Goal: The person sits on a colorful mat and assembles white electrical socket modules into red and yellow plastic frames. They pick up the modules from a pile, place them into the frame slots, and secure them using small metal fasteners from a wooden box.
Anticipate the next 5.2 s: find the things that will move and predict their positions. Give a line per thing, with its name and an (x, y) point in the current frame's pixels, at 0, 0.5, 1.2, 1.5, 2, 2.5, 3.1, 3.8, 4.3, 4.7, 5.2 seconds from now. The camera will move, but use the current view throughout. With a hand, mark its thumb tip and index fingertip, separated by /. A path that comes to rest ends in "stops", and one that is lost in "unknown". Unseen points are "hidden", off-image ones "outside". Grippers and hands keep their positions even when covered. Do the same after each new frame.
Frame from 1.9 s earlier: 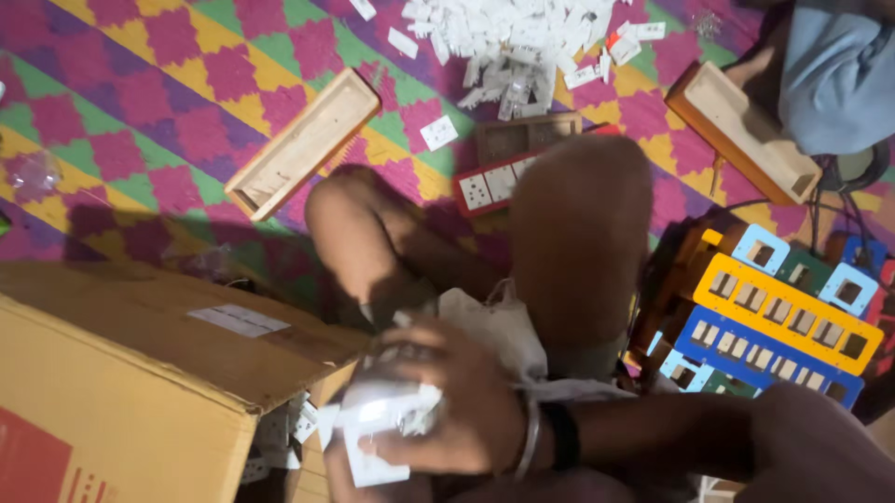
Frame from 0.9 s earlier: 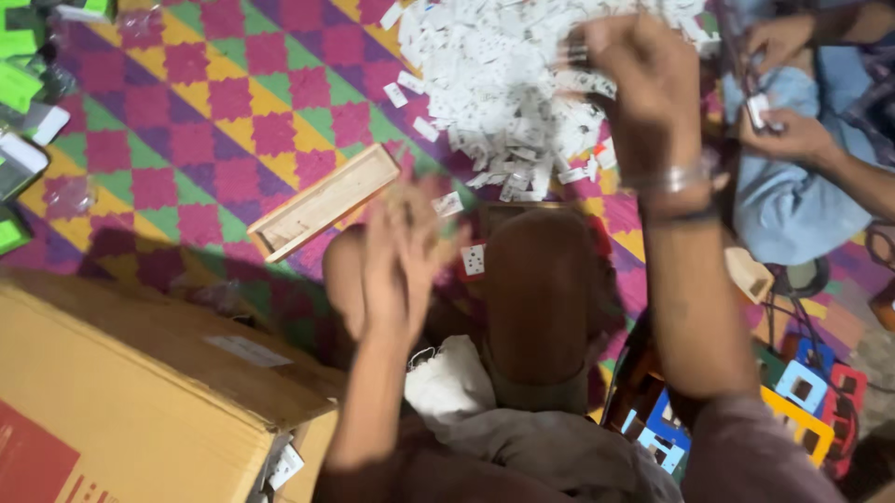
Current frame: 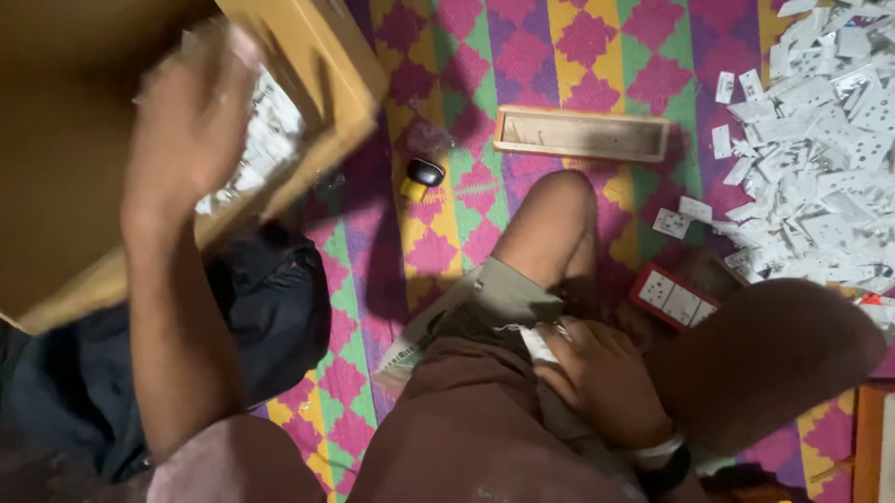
large cardboard box: (161, 133) (264, 86) (376, 147) (376, 147) (376, 147) (376, 147) (376, 147) (376, 147) hidden hidden hidden
red plastic socket frame: (685, 303) (685, 303) (746, 324) (745, 327) (724, 286) (715, 215) (712, 263) (722, 277) (714, 269) (697, 280) (711, 279)
white socket module: hidden hidden hidden hidden hidden hidden (776, 305) (784, 319) (773, 312) (759, 326) (781, 324)
white cloth rag: (543, 345) (571, 378) (575, 455) stops
left hand: (250, 55)/(232, 52) (266, 73)/(202, 20) (653, 316)/(688, 263) (703, 364)/(756, 309) (685, 311)/(751, 271) (671, 242)/(744, 193) (687, 301)/(759, 251) (696, 307)/(762, 269) (680, 305)/(753, 263) (674, 312)/(745, 278) (685, 310)/(758, 267)
right hand: (536, 368)/(540, 323) (601, 399)/(617, 358) (807, 438)/(809, 433) (812, 367)/(808, 365) (786, 355)/(768, 351) (853, 283)/(864, 288) (773, 328)/(772, 345) (671, 346)/(670, 339) (749, 353)/(754, 349) (746, 350)/(753, 345) (746, 347)/(761, 351)

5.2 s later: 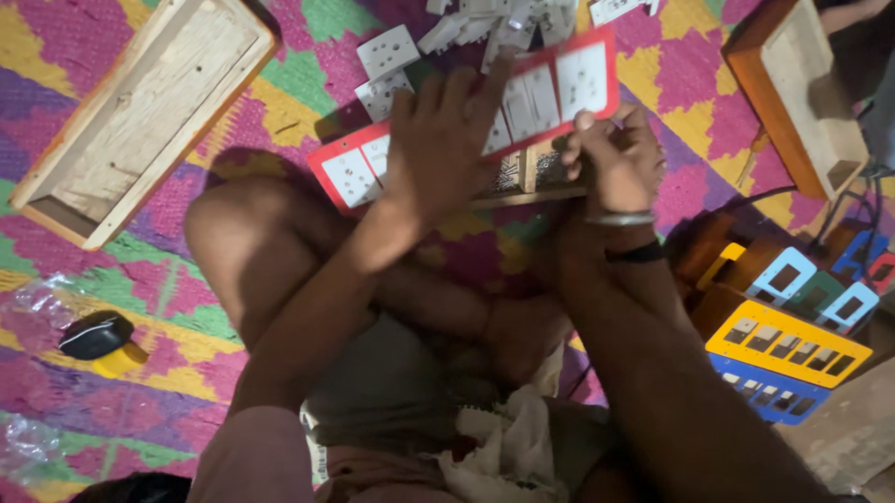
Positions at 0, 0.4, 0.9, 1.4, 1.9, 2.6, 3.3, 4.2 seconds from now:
red plastic socket frame: (466, 120) (439, 94) (455, 127) (465, 139) (462, 142) (500, 144) (459, 148) (480, 177)
white socket module: (583, 80) (551, 37) (578, 95) (590, 122) (584, 127) (606, 112) (533, 35) (558, 79)
left hand: (486, 158)/(497, 52) (474, 124)/(468, 14) (473, 127)/(508, 53) (495, 131)/(531, 70) (496, 143)/(528, 78) (521, 195)/(609, 141) (473, 123)/(533, 87) (500, 152)/(551, 138)
right hand: (576, 129)/(591, 119) (491, 181)/(483, 160) (600, 109)/(608, 111) (599, 98)/(617, 101) (586, 109)/(601, 99) (652, 97)/(631, 100) (544, 165)/(543, 158) (579, 94)/(574, 90)

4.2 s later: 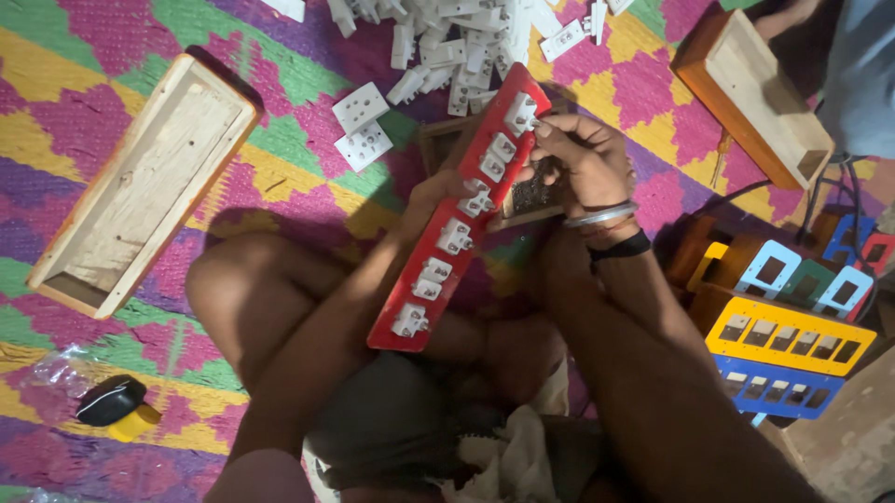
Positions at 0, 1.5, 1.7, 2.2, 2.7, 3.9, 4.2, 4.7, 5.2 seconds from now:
red plastic socket frame: (461, 210) (446, 199) (442, 194) (462, 218) (467, 235) (468, 239) (471, 249) (469, 247) (495, 239)
white socket module: (520, 113) (503, 86) (495, 84) (527, 119) (541, 149) (542, 146) (536, 155) (547, 152) (551, 153)
left hand: (474, 186)/(522, 166) (453, 148)/(510, 138) (453, 144)/(502, 128) (493, 188)/(514, 104) (503, 211)/(528, 129) (505, 207)/(529, 134) (516, 204)/(535, 138) (508, 209)/(538, 133) (559, 189)/(574, 118)
right hand: (543, 124)/(538, 121) (551, 152)/(537, 149) (530, 192)/(517, 173) (557, 157)/(557, 147) (556, 142)/(555, 133) (562, 131)/(557, 131) (554, 131)/(558, 139) (558, 128)/(571, 133) (578, 115)/(592, 113)

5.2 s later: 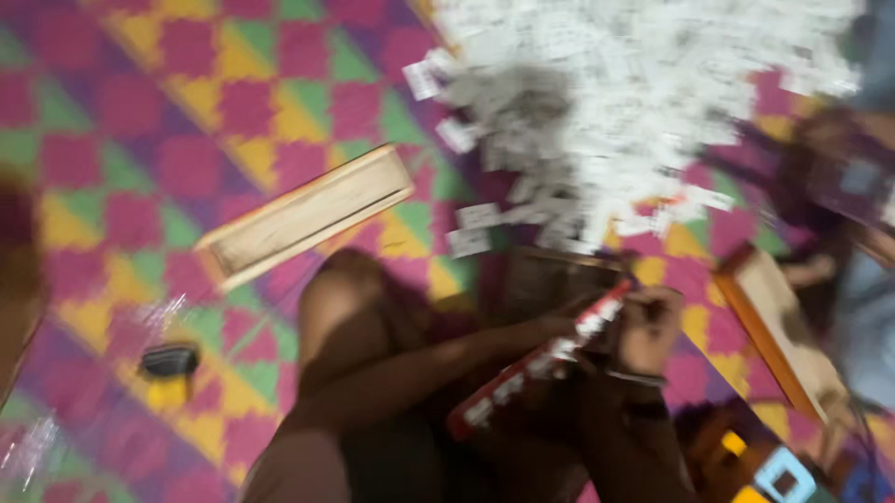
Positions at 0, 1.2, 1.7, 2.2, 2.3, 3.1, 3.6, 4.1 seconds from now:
red plastic socket frame: (540, 361) (298, 199) (498, 269) (651, 309) (674, 308) (725, 311) stops
yellow plastic socket frame: outside outside outside outside outside outside outside (691, 418)
long wooden base box: (308, 217) (306, 211) (495, 286) (638, 323) (657, 326) (708, 322) stops
long wooden base box: hidden hidden outside outside outside outside outside (703, 417)
white socket module: (606, 309) (371, 170) (598, 286) (730, 373) (735, 378) (764, 369) stops
left hand: (606, 339)/(629, 290) (335, 237)/(307, 158) (499, 308)/(523, 223) (548, 294)/(563, 213) (533, 290)/(542, 227) (520, 273)/(524, 230) (528, 295)/(534, 257) (537, 308)/(547, 273)
right hand: (633, 288)/(646, 291) (585, 310)/(600, 306) (595, 305)/(633, 278) (750, 378)/(731, 351) (754, 380)/(738, 360) (727, 351)/(726, 344) (695, 479)/(741, 441) (679, 432)/(720, 387)

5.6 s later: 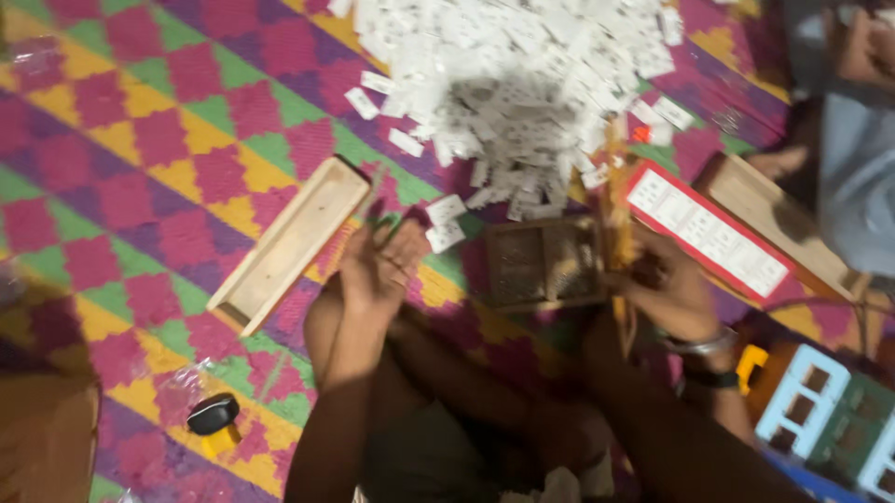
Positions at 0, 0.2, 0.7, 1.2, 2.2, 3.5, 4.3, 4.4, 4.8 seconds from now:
yellow plastic socket frame: (620, 238) (569, 259) (438, 102) (486, 119) (577, 182) (542, 171) (569, 186) (573, 189) (581, 194)
white socket module: hidden hidden hidden (563, 146) (507, 219) (485, 201) (505, 218) (510, 221) (517, 226)
left hand: (360, 219)/(388, 216) (466, 213)/(502, 212) (348, 164)/(367, 123) (423, 159)/(444, 124) (509, 206)/(524, 184) (482, 189)/(493, 167) (506, 202)/(517, 178) (510, 205)/(520, 181) (518, 209)/(529, 184)
right hand: (610, 284)/(614, 231) (574, 297)/(589, 228) (548, 139)/(539, 113) (559, 141)/(561, 133) (516, 236)/(520, 213) (510, 290)/(496, 271) (538, 258)/(530, 255) (542, 253)/(538, 248) (537, 252)/(534, 242)

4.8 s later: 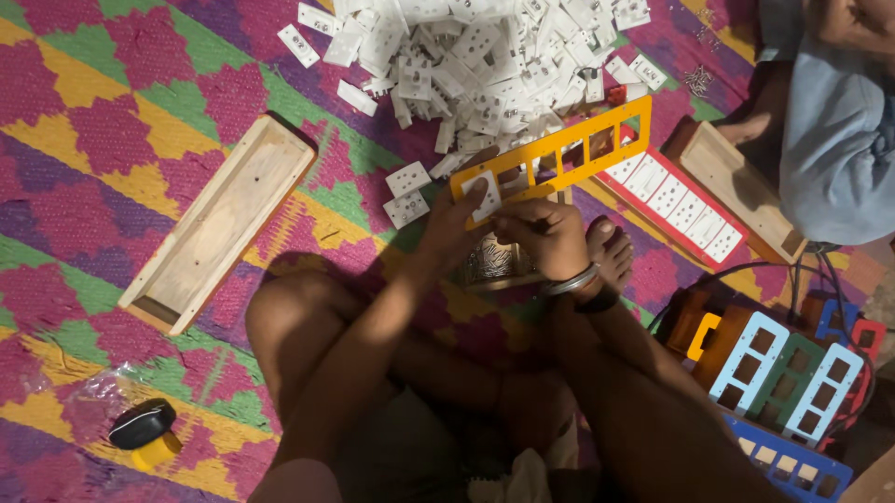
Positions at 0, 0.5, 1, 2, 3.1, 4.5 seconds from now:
yellow plastic socket frame: (551, 161) (551, 158) (492, 108) (561, 170) (617, 145) (564, 136)
white socket module: (481, 196) (482, 194) (434, 160) (495, 202) (523, 188) (507, 190)
left hand: (483, 178)/(495, 148) (489, 178)/(500, 150) (429, 151)/(442, 124) (475, 178)/(513, 165) (509, 213)/(498, 160) (502, 189)/(502, 163)
right hand: (503, 223)/(499, 212) (491, 220)/(493, 216) (490, 246)/(492, 229) (510, 199)/(511, 189) (604, 169)/(596, 171) (547, 217)/(541, 209)

